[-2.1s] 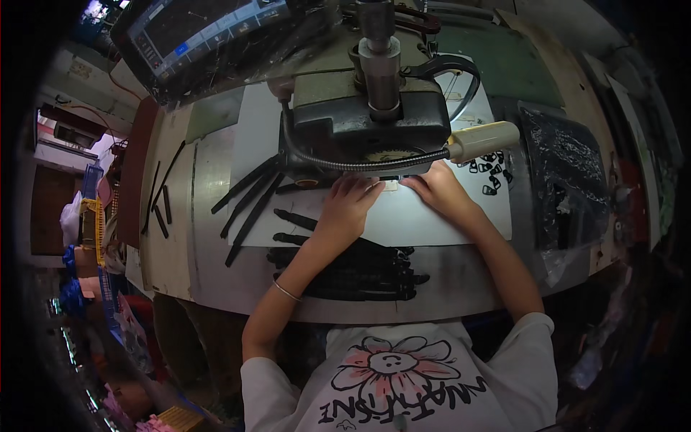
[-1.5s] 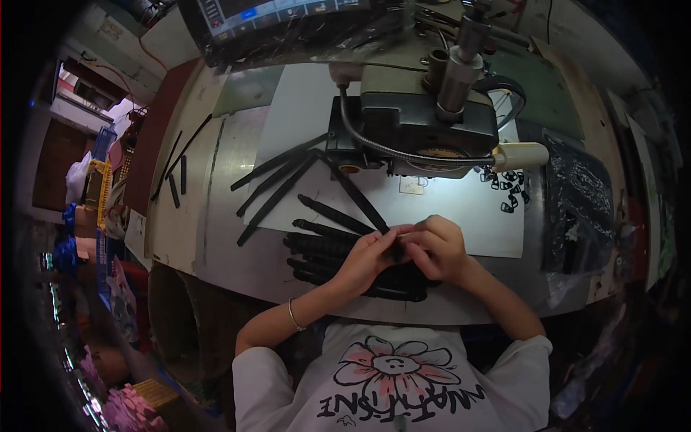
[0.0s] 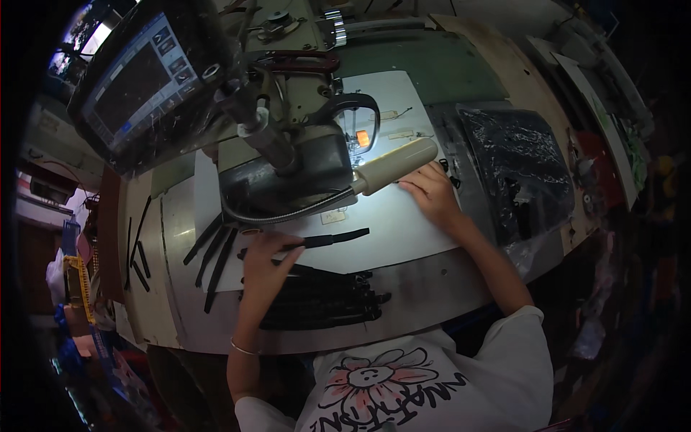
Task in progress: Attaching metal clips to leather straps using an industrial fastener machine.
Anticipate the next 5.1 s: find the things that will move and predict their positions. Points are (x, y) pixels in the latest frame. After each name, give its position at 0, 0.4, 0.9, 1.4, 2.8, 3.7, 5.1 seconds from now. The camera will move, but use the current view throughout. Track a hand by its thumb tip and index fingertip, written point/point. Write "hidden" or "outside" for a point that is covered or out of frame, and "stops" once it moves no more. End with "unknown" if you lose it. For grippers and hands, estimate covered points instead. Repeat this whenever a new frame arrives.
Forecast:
black leather strap: (317, 241) (289, 245) (289, 245) (299, 243) (294, 246) (293, 246) (279, 230)
small black metal clip: hidden (356, 243) (350, 250) (381, 228) (361, 231) (359, 226) (355, 204)
left hand: (300, 251)/(297, 242) (350, 241)/(343, 241) (346, 251)/(339, 252) (362, 236)/(353, 231) (357, 236)/(351, 238) (355, 234)/(349, 232) (324, 211)/(327, 202)
right hand: (405, 185)/(404, 179) (363, 248)/(356, 240) (354, 256)/(352, 251) (385, 232)/(389, 231) (365, 240)/(369, 235) (366, 234)/(368, 229) (342, 190)/(351, 190)

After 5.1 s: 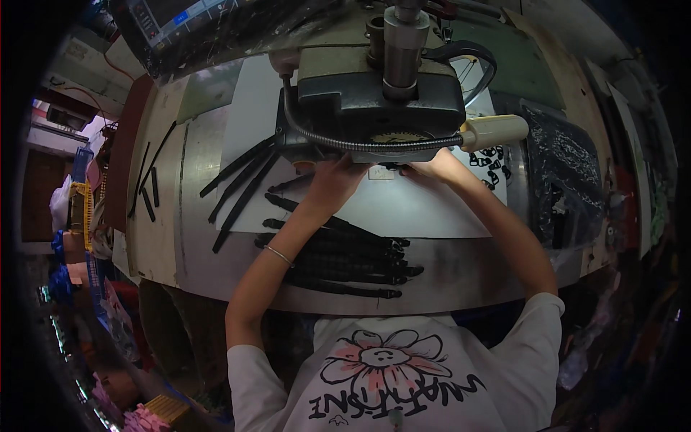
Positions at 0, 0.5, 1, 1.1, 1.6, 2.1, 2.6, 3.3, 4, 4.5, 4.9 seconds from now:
black leather strap: (315, 177) (312, 178) (311, 178) (311, 177) (325, 175) (324, 173) hidden hidden (328, 182) (335, 217) (317, 212)
black leather strap: (242, 202) (242, 202) (242, 202) (242, 202) (242, 202) (242, 202) (242, 202) (242, 202) (242, 202) (247, 181) (256, 181)
small black metal clip: (402, 168) (393, 167) hidden hidden hidden hidden hidden hidden (394, 205) (402, 233) (414, 232)
left hand: (368, 168)/(374, 158) (362, 177)/(381, 164) (362, 174)/(378, 163) (359, 175)/(379, 165) (356, 194)/(385, 172) (356, 193)/(383, 171) (352, 197)/(387, 174) (359, 191)/(377, 173) (369, 208)/(365, 194) (250, 189)/(239, 185) (251, 192)/(245, 189)
right hand: (392, 150)/(400, 153) (398, 159)/(406, 147) (402, 172)/(398, 163) (402, 175)/(397, 165) (407, 176)/(401, 166) (404, 171)/(399, 164) (405, 175)/(403, 170) (400, 170)/(399, 166) (404, 203)/(402, 201) (408, 229)/(408, 221) (501, 194)/(501, 189)

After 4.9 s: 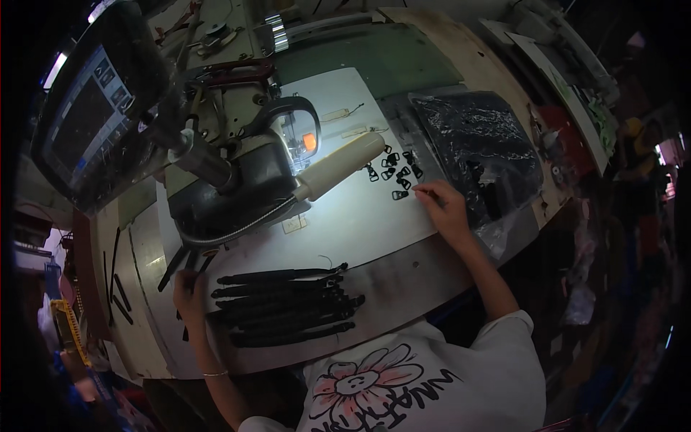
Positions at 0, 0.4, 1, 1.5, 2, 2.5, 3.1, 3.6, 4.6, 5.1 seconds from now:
black leather strap: (199, 266) (258, 261) (261, 258) (258, 259) (256, 262) (252, 263) (244, 260) (246, 248) (247, 243) (245, 241)
small black metal clip: (399, 194) (397, 196) (335, 229) (318, 231) (317, 239) (316, 243) (314, 222) hidden hidden hidden
left hand: (200, 276)/(194, 275) (267, 262)/(256, 258) (319, 243)/(312, 238) (315, 239)/(310, 236) (315, 246)/(309, 234) (315, 255)/(309, 246) (294, 239)/(287, 228) (284, 236)/(295, 215) (288, 235)/(298, 214) (285, 244)/(305, 218)
right hand: (419, 194)/(416, 189) (402, 201)/(403, 192) (338, 233)/(344, 229) (324, 240)/(331, 236) (327, 241)/(322, 235) (325, 248)/(322, 241) (315, 229)/(318, 224) (305, 206)/(311, 199) (313, 211)/(311, 203) (314, 210)/(314, 205)

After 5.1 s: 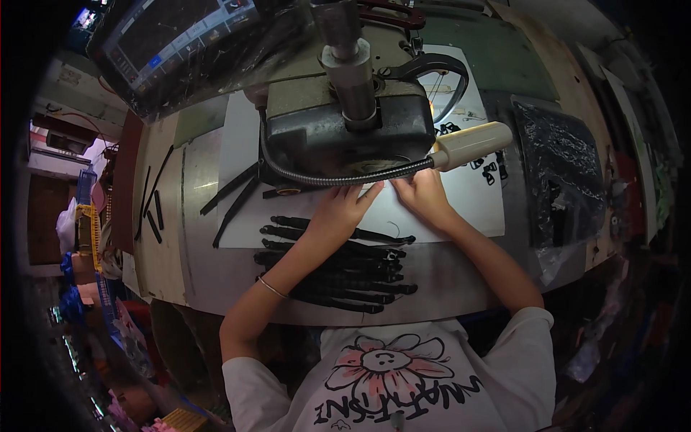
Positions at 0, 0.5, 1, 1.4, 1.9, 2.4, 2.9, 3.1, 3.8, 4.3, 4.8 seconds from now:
black leather strap: (313, 188) (311, 191) (320, 187) (323, 188) (290, 176) (334, 214) (343, 199) (336, 201) (340, 201) (328, 203) (324, 206)
small black metal clip: hidden hidden hidden (387, 180) hidden hidden hidden (276, 204) (275, 202) (271, 203) (271, 209)
small black metal clip: hidden hidden hidden hidden hidden hidden (470, 170) (440, 185) (394, 243) (396, 208) (400, 200)
left hand: (353, 203)/(383, 183) (353, 205)/(384, 182) (355, 209)/(379, 186) (377, 208)/(395, 204) (333, 274)/(346, 277) (271, 218)/(273, 214) (315, 212)/(313, 203) (398, 215)/(395, 202) (393, 248)/(389, 249) (391, 208)/(386, 195) (389, 210)/(384, 201)
right hand: (393, 179)/(394, 174) (392, 181)/(396, 176) (391, 181)/(398, 169) (395, 188)/(402, 183) (289, 187)/(295, 182) (389, 218)/(390, 218) (475, 165)/(476, 160) (452, 176)/(444, 177) (403, 246)/(398, 243) (402, 211)/(403, 208) (406, 199)/(408, 197)

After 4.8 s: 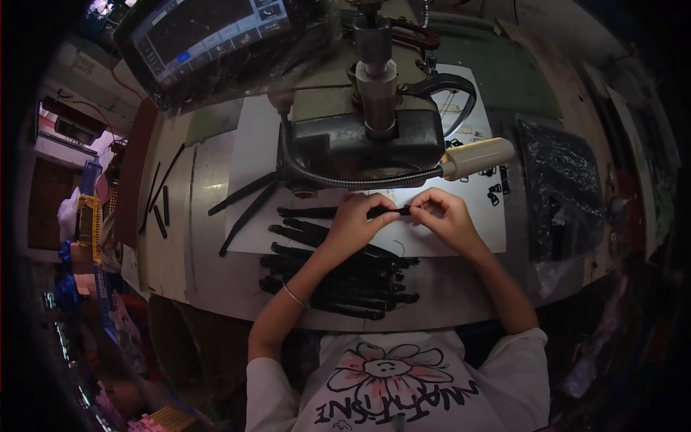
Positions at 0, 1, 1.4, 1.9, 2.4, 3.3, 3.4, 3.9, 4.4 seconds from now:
black leather strap: (333, 213) (329, 211) (332, 211) (328, 208) (315, 199) (317, 196) (319, 195) (326, 193) (327, 196)
small black metal clip: (406, 211) (405, 206) (402, 217) (397, 207) (403, 187) (396, 189) (396, 188) hidden hidden
left hand: (395, 219)/(390, 211) (395, 214)/(390, 209) (397, 222)/(397, 209) (388, 214)/(387, 200) (366, 190)/(374, 177) (365, 201)/(381, 190) (365, 209)/(384, 192) (361, 213)/(394, 189) (358, 215)/(382, 192)
right hand: (412, 210)/(414, 208) (410, 212)/(416, 207) (408, 221)/(405, 214) (397, 208)/(400, 206) (396, 177)/(402, 177) (401, 190)/(404, 183) (401, 192)/(408, 187) (411, 179)/(409, 167) (405, 201)/(400, 187)

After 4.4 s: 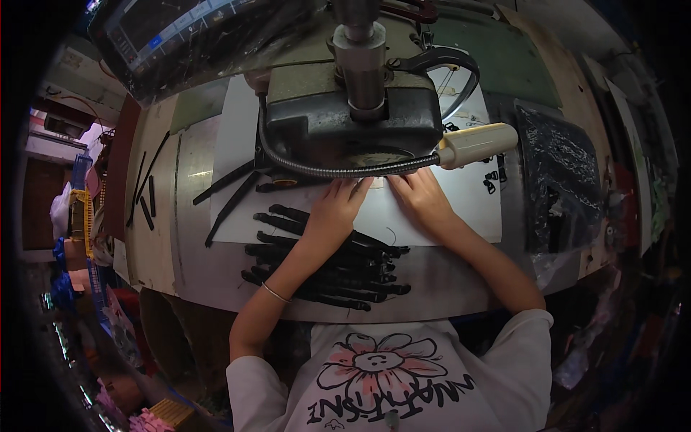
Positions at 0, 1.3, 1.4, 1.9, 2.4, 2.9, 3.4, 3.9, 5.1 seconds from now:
black leather strap: (356, 237) (356, 237) (356, 237) (356, 237) (356, 237) (332, 231) (339, 232) (339, 224) (349, 231)
black leather strap: (315, 181) (308, 177) (304, 176) (311, 188) (343, 204) stops
small black metal clip: (404, 249) (404, 249) (404, 249) (404, 249) (404, 249) (402, 251) (409, 248) (407, 231) (405, 243)
small black metal clip: (261, 188) hidden hidden hidden (272, 179) (272, 179) (272, 179) hidden hidden
small black metal clip: hidden hidden hidden (389, 188) (393, 226) stops
left hand: (348, 201)/(374, 177) (354, 195)/(364, 177) (359, 190)/(363, 177) (371, 198)/(368, 189) (333, 215)/(330, 204) (308, 220)/(303, 207) (304, 218)/(300, 210) (328, 228)/(329, 213) (330, 226)/(329, 215)
right hand: (397, 188)/(393, 172) (399, 175)/(396, 163) (396, 174)/(394, 163) (390, 182)/(387, 185) (400, 229)/(396, 220) (410, 257)/(409, 251) (418, 256)/(415, 250) (417, 237)/(418, 229) (410, 253)/(415, 237)

